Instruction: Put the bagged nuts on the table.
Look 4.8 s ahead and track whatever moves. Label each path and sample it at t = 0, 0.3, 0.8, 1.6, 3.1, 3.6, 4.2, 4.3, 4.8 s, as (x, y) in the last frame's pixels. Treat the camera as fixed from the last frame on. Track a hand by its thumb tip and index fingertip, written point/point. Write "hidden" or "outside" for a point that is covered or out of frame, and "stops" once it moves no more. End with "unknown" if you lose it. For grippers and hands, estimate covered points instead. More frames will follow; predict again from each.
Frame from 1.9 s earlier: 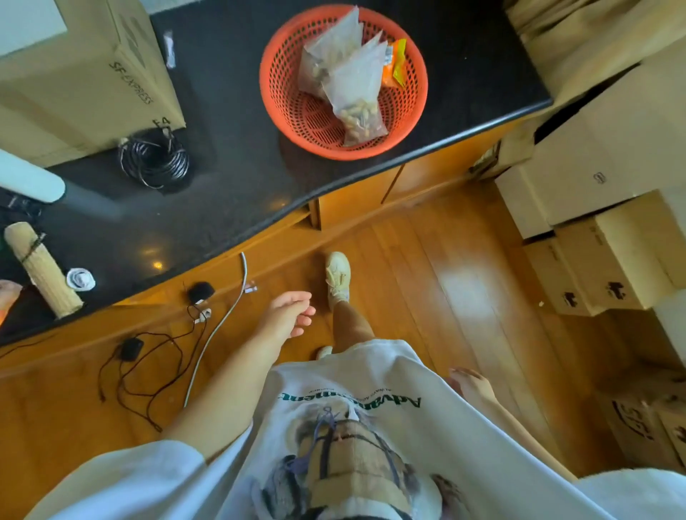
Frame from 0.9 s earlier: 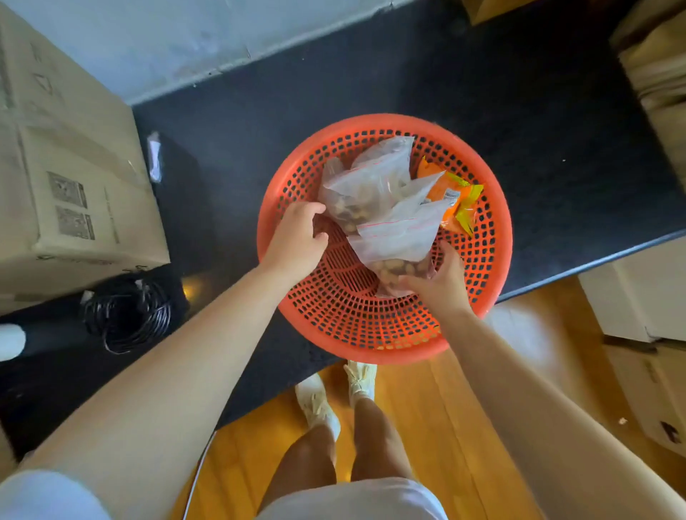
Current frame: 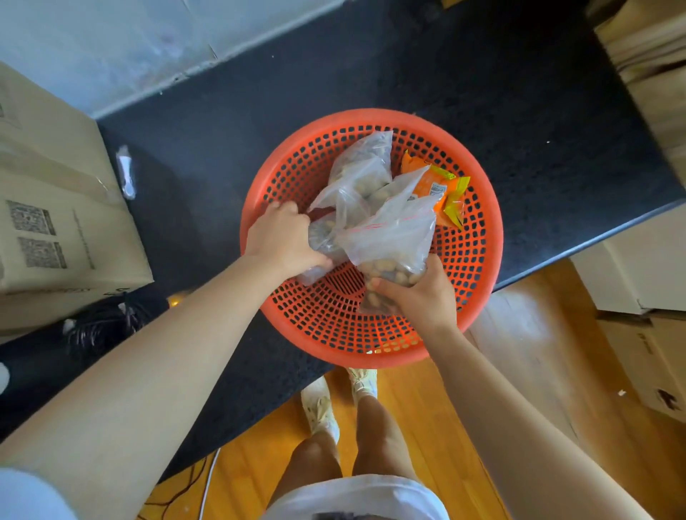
clear zip bag of nuts: (332, 227) (317, 288) outside outside hidden hidden hidden hidden outside
clear zip bag of nuts: (388, 257) (418, 299) outside hidden hidden hidden hidden hidden outside
left hand: (336, 260)/(306, 234) (326, 308)/(315, 289) outside unknown
right hand: (371, 280)/(405, 269) (390, 312)/(423, 292) outside unknown

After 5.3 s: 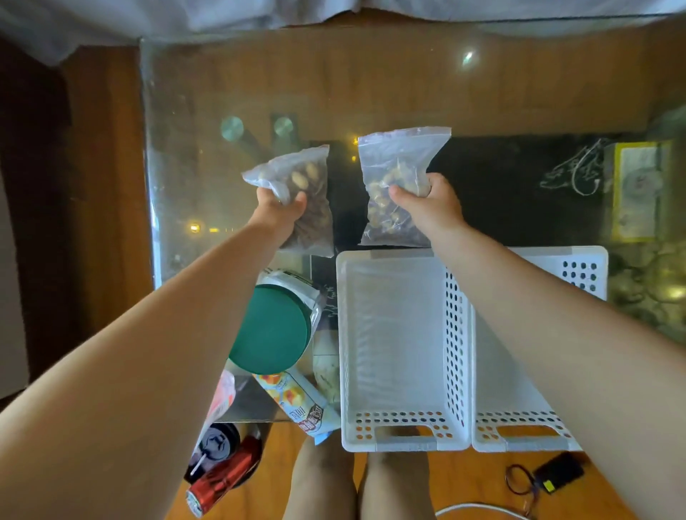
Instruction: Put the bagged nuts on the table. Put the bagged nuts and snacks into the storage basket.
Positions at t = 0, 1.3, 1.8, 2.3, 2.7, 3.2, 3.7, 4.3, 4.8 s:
left hand: (302, 190)/(274, 185) (260, 426)/(275, 398) outside outside outside outside outside outside outside
right hand: (390, 183)/(406, 179) (450, 436)/(433, 408) outside outside outside outside outside outside outside

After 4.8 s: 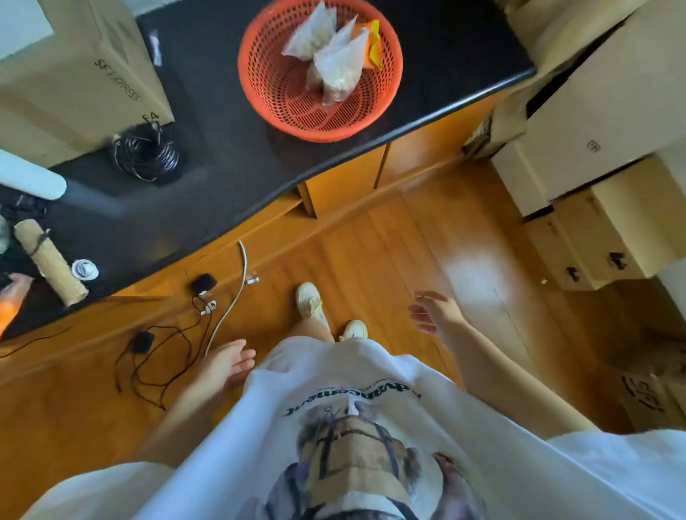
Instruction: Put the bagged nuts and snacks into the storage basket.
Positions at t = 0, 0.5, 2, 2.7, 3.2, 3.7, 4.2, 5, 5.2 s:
clear zip bag of nuts: (311, 32) (311, 32) (308, 22) (289, 23) (373, 135) (409, 455) outside outside outside
clear zip bag of nuts: (341, 66) (341, 66) (340, 79) (379, 75) (430, 261) outside outside outside outside
left hand: (242, 346)/(246, 346) (237, 229)/(245, 239) (308, 38)/(303, 30) (284, 36)/(288, 33) (374, 122)/(372, 132) (427, 432)/(403, 426) outside outside outside
right hand: (416, 299)/(410, 294) (403, 235)/(400, 233) (340, 90)/(349, 81) (371, 81)/(384, 77) (404, 249)/(432, 250) outside outside outside outside

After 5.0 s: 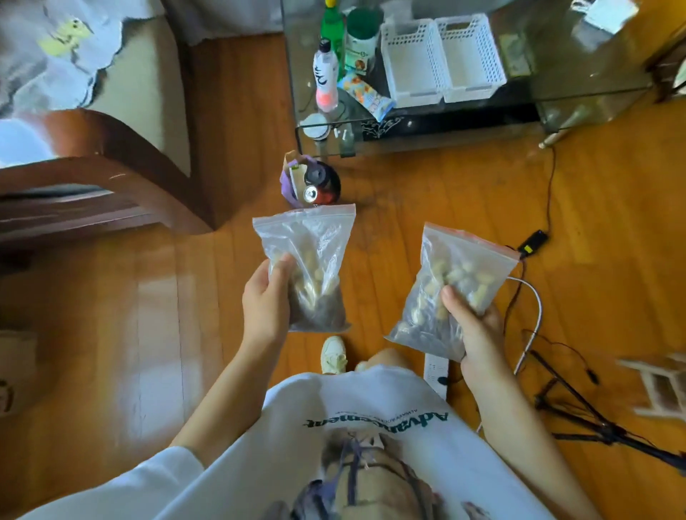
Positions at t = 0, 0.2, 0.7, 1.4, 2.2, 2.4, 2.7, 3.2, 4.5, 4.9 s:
clear zip bag of nuts: (309, 268) (351, 218) (458, 77) outside outside outside (436, 8) (435, 17) (441, 6) (441, 6)
clear zip bag of nuts: (452, 292) (487, 249) (582, 95) outside outside outside outside (472, 12) (477, 3) (477, 3)
left hand: (287, 258)/(298, 280) (334, 204)/(343, 224) (452, 56)/(448, 79) outside outside outside (448, 1)/(430, 10) (443, 9)/(427, 22) (413, 63)/(410, 64) (429, 193)/(423, 199)
right hand: (442, 292)/(447, 277) (474, 251)/(479, 241) (561, 105)/(570, 92) outside outside outside (466, 3)/(473, 6) (464, 15)/(470, 19) (456, 17)/(449, 14) (437, 77)/(427, 83)

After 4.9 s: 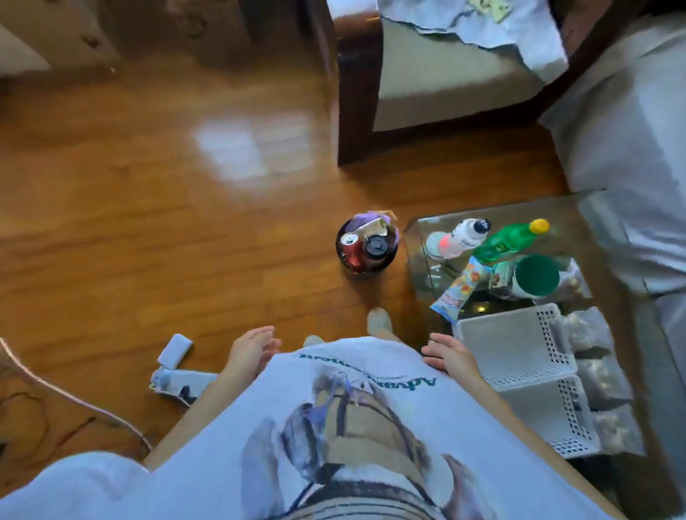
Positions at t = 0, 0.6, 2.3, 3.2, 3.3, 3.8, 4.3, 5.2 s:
left hand: (270, 336)/(274, 333) (114, 333)/(125, 329) outside outside outside outside outside outside
right hand: (428, 348)/(429, 339) (275, 240)/(280, 243) outside outside outside outside outside outside

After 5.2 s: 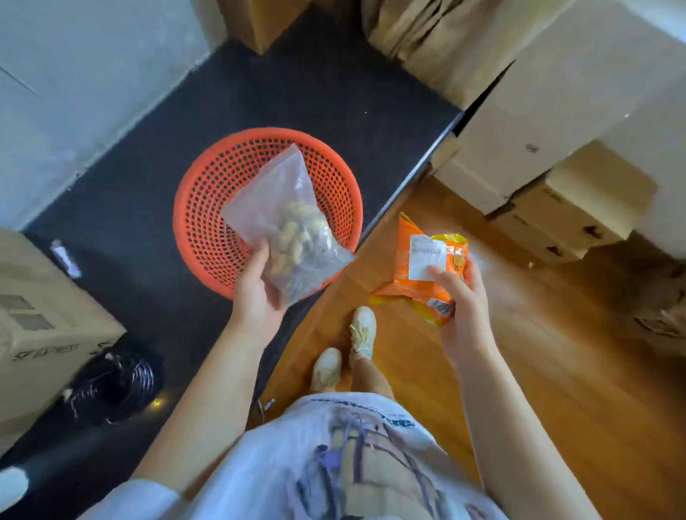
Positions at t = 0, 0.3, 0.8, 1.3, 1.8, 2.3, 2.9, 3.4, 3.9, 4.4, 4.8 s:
clear zip bag of nuts: (287, 227) (441, 344) outside outside outside outside hidden outside outside outside outside
orange snack packet: (426, 268) (539, 425) outside outside outside outside outside outside outside outside outside
left hand: (266, 235)/(299, 228) (455, 400)/(438, 336) outside outside outside outside unknown
right hand: (429, 271)/(436, 242) (552, 432)/(554, 405) outside outside outside outside unknown

